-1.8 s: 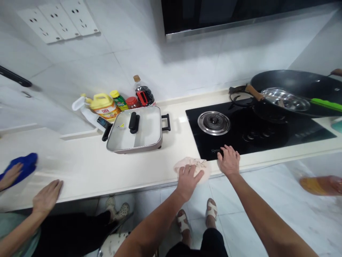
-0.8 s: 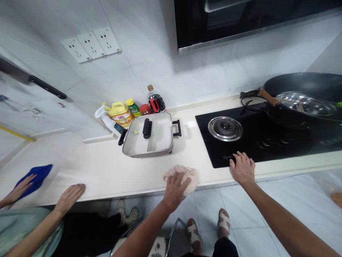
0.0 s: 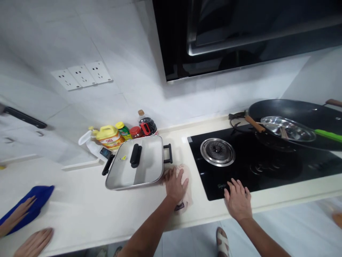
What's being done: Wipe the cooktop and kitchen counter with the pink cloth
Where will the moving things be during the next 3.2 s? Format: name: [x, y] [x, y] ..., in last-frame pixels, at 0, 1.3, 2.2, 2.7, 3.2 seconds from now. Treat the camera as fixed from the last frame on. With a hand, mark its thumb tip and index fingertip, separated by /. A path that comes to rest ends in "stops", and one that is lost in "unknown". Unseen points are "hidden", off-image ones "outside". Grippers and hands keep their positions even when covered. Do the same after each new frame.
pink cloth: [178, 187] [187, 198] [213, 178] [211, 177] [240, 169]
left hand: [185, 179]/[182, 170] [190, 193]/[186, 182] [216, 175]/[208, 165] [192, 189]/[189, 181] [195, 193]/[191, 185]
right hand: [226, 190]/[227, 182] [222, 199]/[221, 185] [240, 180]/[234, 176] [203, 193]/[200, 178] [232, 173]/[231, 164]

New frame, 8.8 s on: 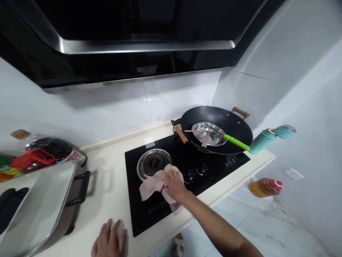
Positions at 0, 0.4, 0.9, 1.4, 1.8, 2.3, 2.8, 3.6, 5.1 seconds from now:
pink cloth: [161, 185] [175, 171] [190, 158] [164, 189] [203, 189] [215, 182] [144, 244] [196, 207] [163, 196]
left hand: [119, 235]/[118, 223] [120, 236]/[118, 224] [122, 236]/[119, 225] [121, 235]/[119, 224] [122, 234]/[119, 223] [123, 232]/[120, 222] [125, 232]/[121, 220] [121, 245]/[121, 230] [118, 248]/[120, 235]
right hand: [165, 186]/[163, 179] [178, 161]/[174, 156] [189, 165]/[197, 154] [162, 200]/[165, 186] [205, 195]/[207, 186] [213, 191]/[215, 180] outside/[142, 249] [199, 219]/[199, 203] [156, 205]/[158, 194]

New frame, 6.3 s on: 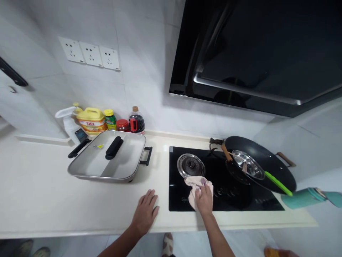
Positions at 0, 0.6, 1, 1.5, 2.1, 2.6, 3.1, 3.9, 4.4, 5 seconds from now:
pink cloth: [199, 190] [206, 162] [188, 151] [171, 169] [205, 180] [205, 158] [199, 154] [159, 172] [159, 146] [196, 147]
right hand: [198, 189]/[198, 186] [204, 159]/[204, 157] [185, 150]/[185, 148] [166, 175]/[167, 168] [203, 178]/[202, 174] [203, 156]/[205, 154] [197, 153]/[199, 151] [152, 177]/[151, 171] [157, 148]/[156, 145] [194, 142]/[197, 142]

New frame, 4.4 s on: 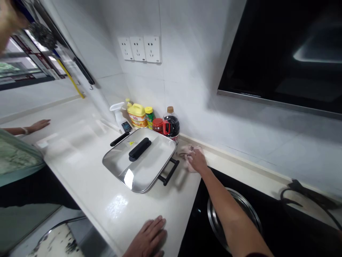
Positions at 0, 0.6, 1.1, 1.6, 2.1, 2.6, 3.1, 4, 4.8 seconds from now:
pink cloth: [192, 157] [251, 179] [215, 163] [180, 175] [179, 190] [183, 191] [161, 232] [165, 220] [96, 197]
left hand: [160, 252]/[168, 234] [161, 250]/[168, 233] [161, 251]/[169, 233] [161, 256]/[168, 236] [160, 254]/[167, 242] [158, 252]/[166, 236] outside/[162, 250] [177, 239]/[182, 222] [109, 196]/[110, 184]
right hand: [189, 159]/[189, 154] [251, 171]/[257, 172] [208, 156]/[215, 157] [168, 179]/[170, 166] [173, 192]/[173, 183] [174, 197]/[177, 185] [155, 250]/[163, 225] outside outside

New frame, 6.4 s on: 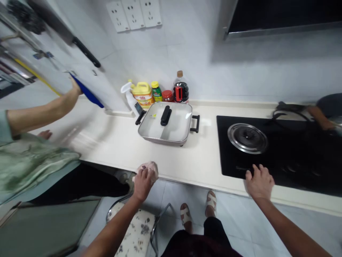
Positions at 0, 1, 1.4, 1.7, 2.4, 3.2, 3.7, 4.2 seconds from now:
pink cloth: [147, 171] [221, 184] [219, 184] [215, 182] [292, 195] [255, 187] [341, 204] outside
left hand: [152, 179]/[153, 170] [227, 199]/[232, 185] [210, 182]/[219, 177] [202, 167]/[204, 163] [206, 170]/[205, 165] [217, 167]/[214, 161] [215, 167]/[213, 160] [214, 166]/[211, 159]
right hand: [249, 172]/[254, 166] [241, 186]/[244, 175] [208, 195]/[216, 175] [204, 184]/[203, 173] [289, 201]/[291, 190] [256, 196]/[250, 180] [341, 214]/[334, 194] outside

